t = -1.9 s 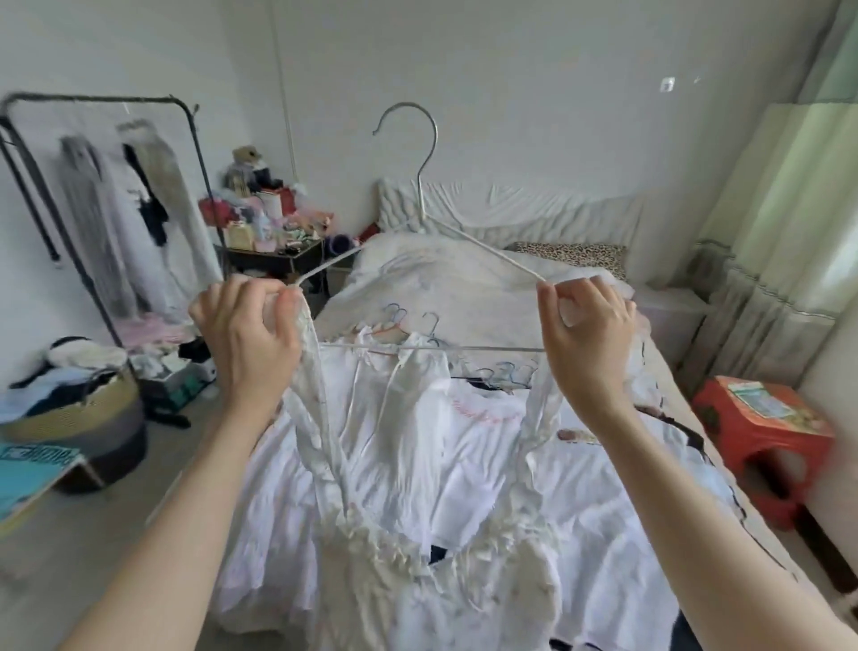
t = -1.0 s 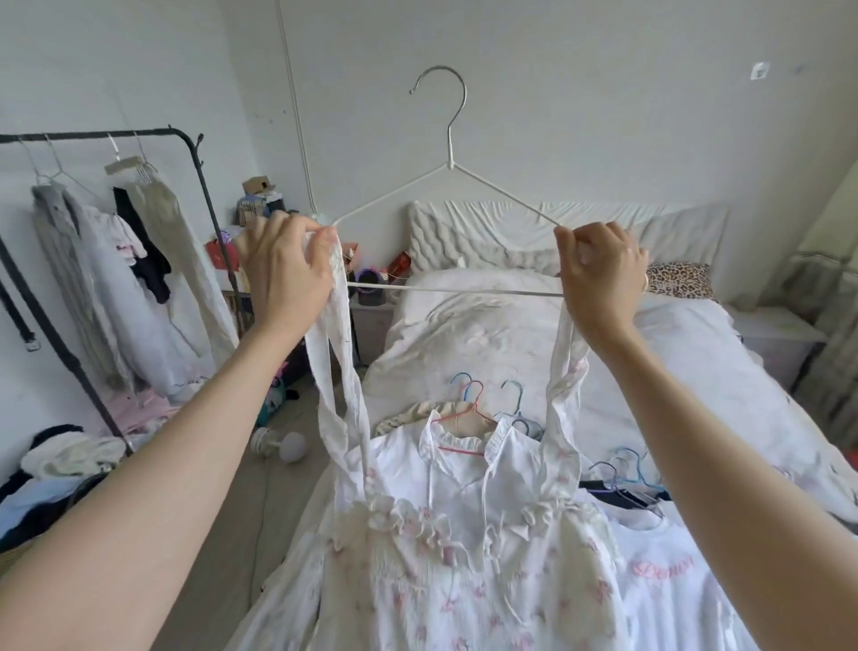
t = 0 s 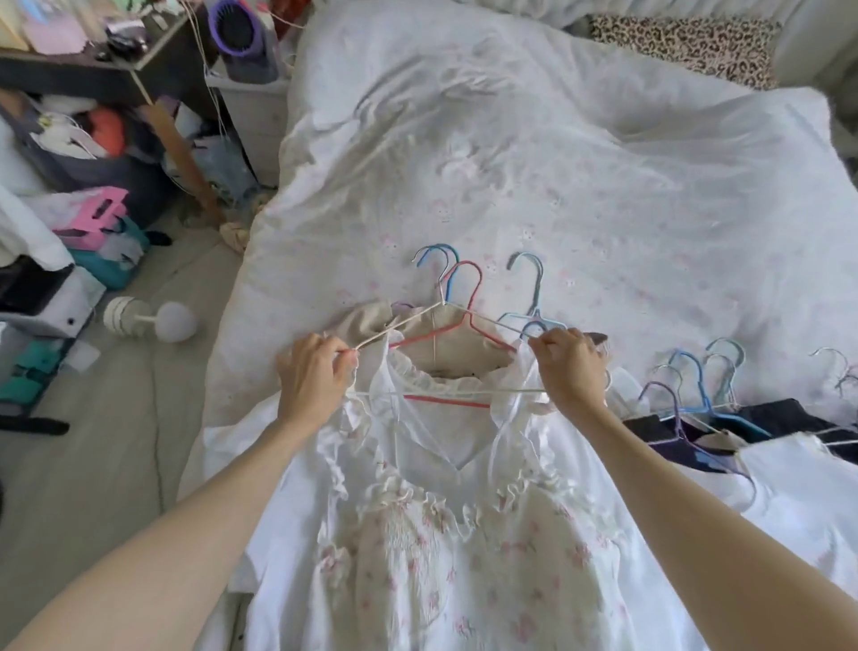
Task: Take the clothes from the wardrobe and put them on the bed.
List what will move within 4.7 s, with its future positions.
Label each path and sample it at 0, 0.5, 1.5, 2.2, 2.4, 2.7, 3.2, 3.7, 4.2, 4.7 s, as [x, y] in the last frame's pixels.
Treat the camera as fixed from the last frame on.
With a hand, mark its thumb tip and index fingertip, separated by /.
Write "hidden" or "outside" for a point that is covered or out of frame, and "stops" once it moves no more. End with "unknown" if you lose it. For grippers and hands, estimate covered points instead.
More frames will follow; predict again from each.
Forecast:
white floral ruffle-strap dress on hanger: [469, 570] [479, 567] outside stops
left hand: [349, 352]/[342, 365] [362, 360]/[354, 343] unknown
right hand: [536, 337]/[538, 346] [530, 362]/[542, 350] unknown

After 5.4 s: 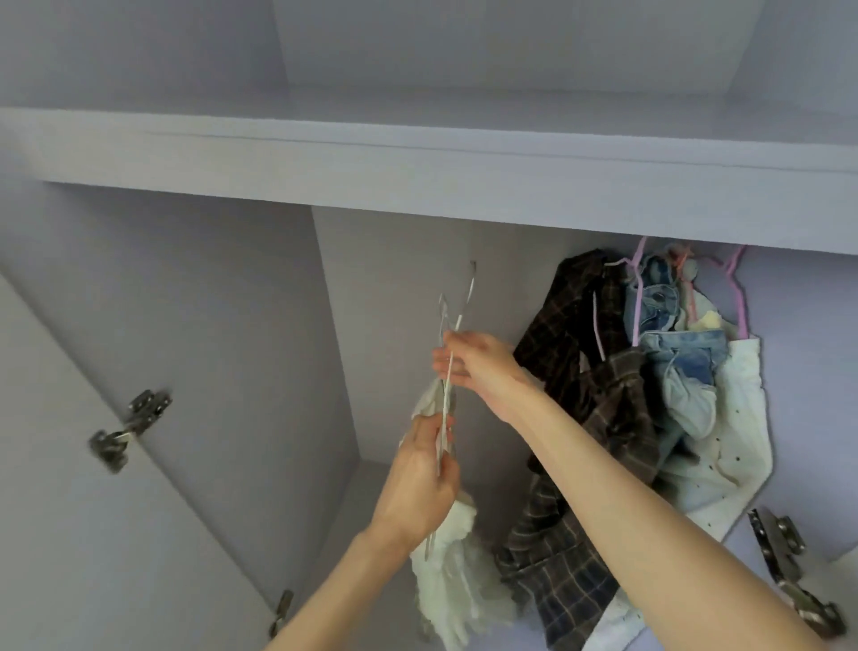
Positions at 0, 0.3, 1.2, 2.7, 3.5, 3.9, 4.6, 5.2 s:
cream lace dress on hanger: [449, 557] [396, 577] outside hidden hidden hidden hidden hidden
left hand: [447, 445]/[455, 415] [380, 459]/[379, 433] outside unknown
right hand: [445, 334]/[438, 348] [397, 359]/[383, 382] [260, 453]/[298, 469] unknown

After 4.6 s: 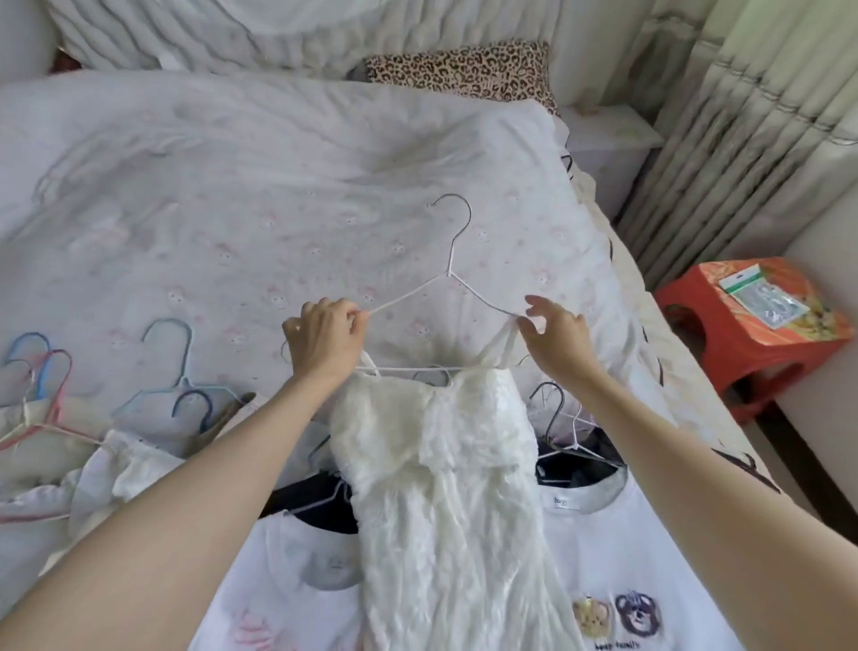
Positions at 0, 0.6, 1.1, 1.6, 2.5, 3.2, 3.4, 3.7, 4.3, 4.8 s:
cream lace dress on hanger: [449, 523] outside outside outside [442, 510] stops
left hand: [358, 308]/[353, 312] [364, 631]/[356, 578] outside outside unknown
right hand: [523, 314]/[526, 298] outside/[581, 627] outside outside unknown

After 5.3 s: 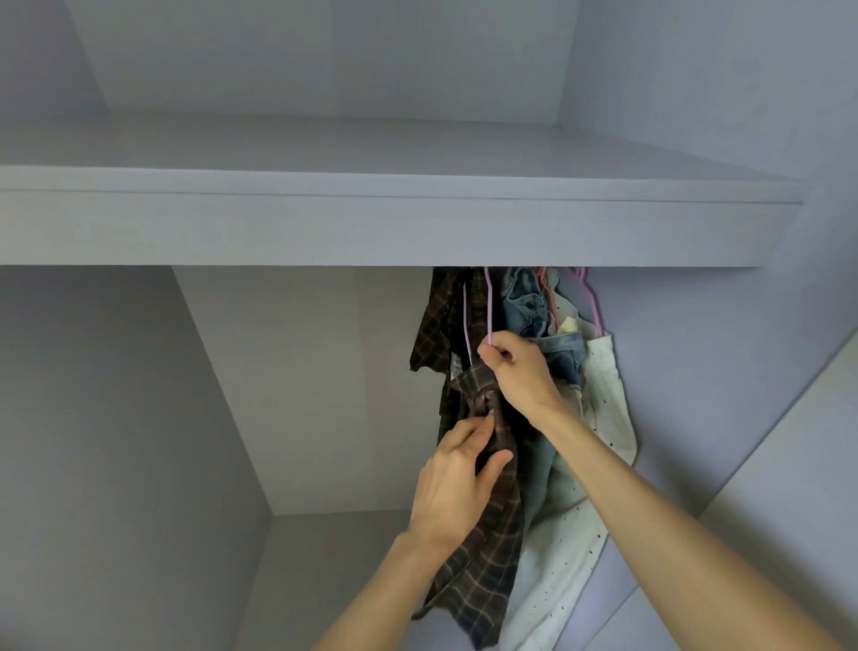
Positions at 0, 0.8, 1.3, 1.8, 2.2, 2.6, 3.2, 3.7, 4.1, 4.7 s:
brown plaid pleated skirt on hanger: [483, 470] [343, 615] outside outside hidden hidden hidden hidden hidden hidden
left hand: [509, 448]/[493, 406] [189, 530]/[186, 485] outside unknown
right hand: [480, 343]/[474, 351] [415, 465]/[410, 470] [287, 543]/[289, 528] outside unknown

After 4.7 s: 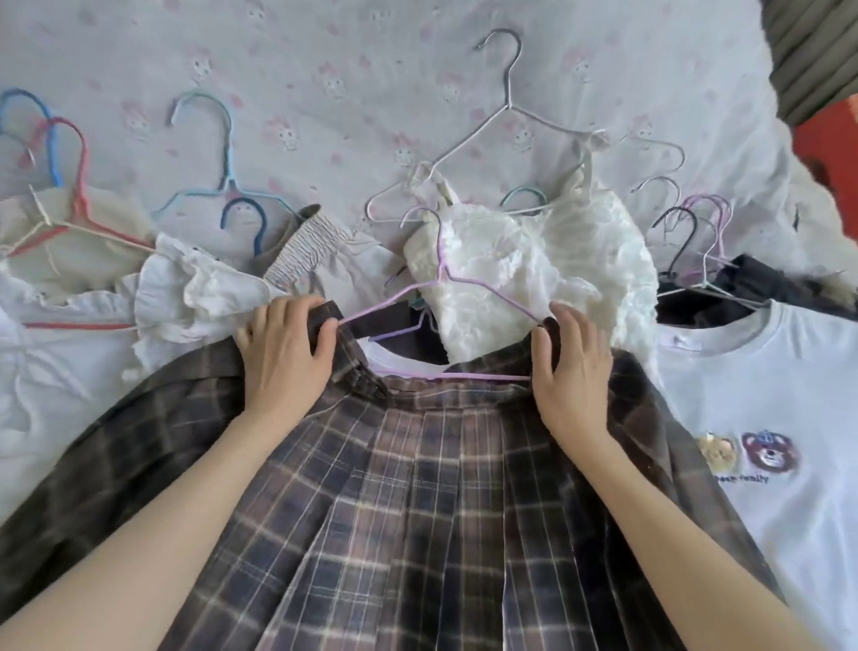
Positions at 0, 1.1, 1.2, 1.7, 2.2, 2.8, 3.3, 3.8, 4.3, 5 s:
brown plaid pleated skirt on hanger: [416, 517] outside stops
left hand: [331, 322]/[315, 304] outside outside unknown
right hand: [540, 328]/[550, 308] outside outside unknown

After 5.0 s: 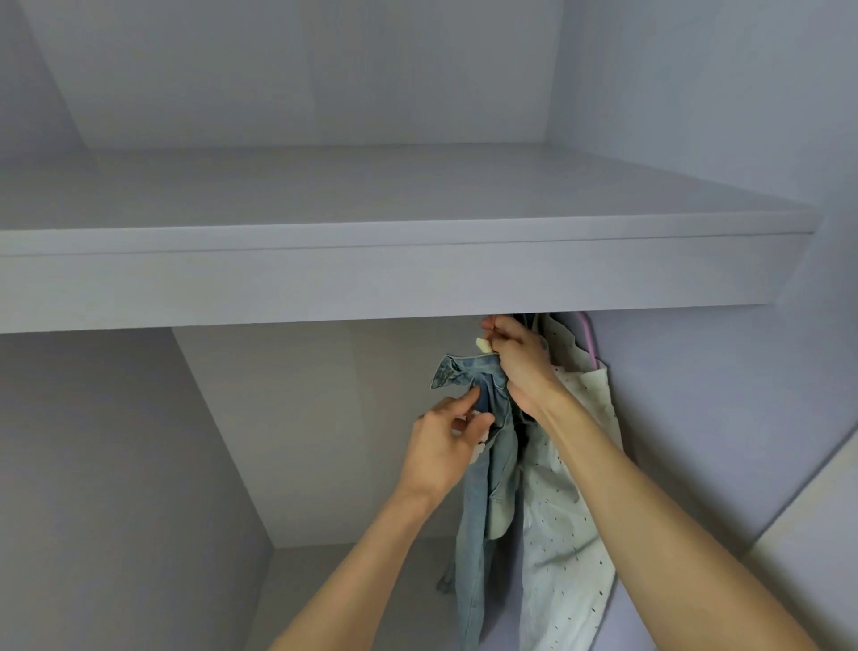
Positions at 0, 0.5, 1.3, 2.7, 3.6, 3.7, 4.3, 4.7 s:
blue jeans on hanger: [485, 470] [471, 495] [361, 538] hidden hidden hidden hidden hidden
left hand: [488, 411]/[477, 380] [345, 423]/[365, 416] [264, 423]/[243, 397] unknown
right hand: [491, 337]/[476, 327] [469, 348]/[449, 342] [407, 415]/[382, 427] unknown

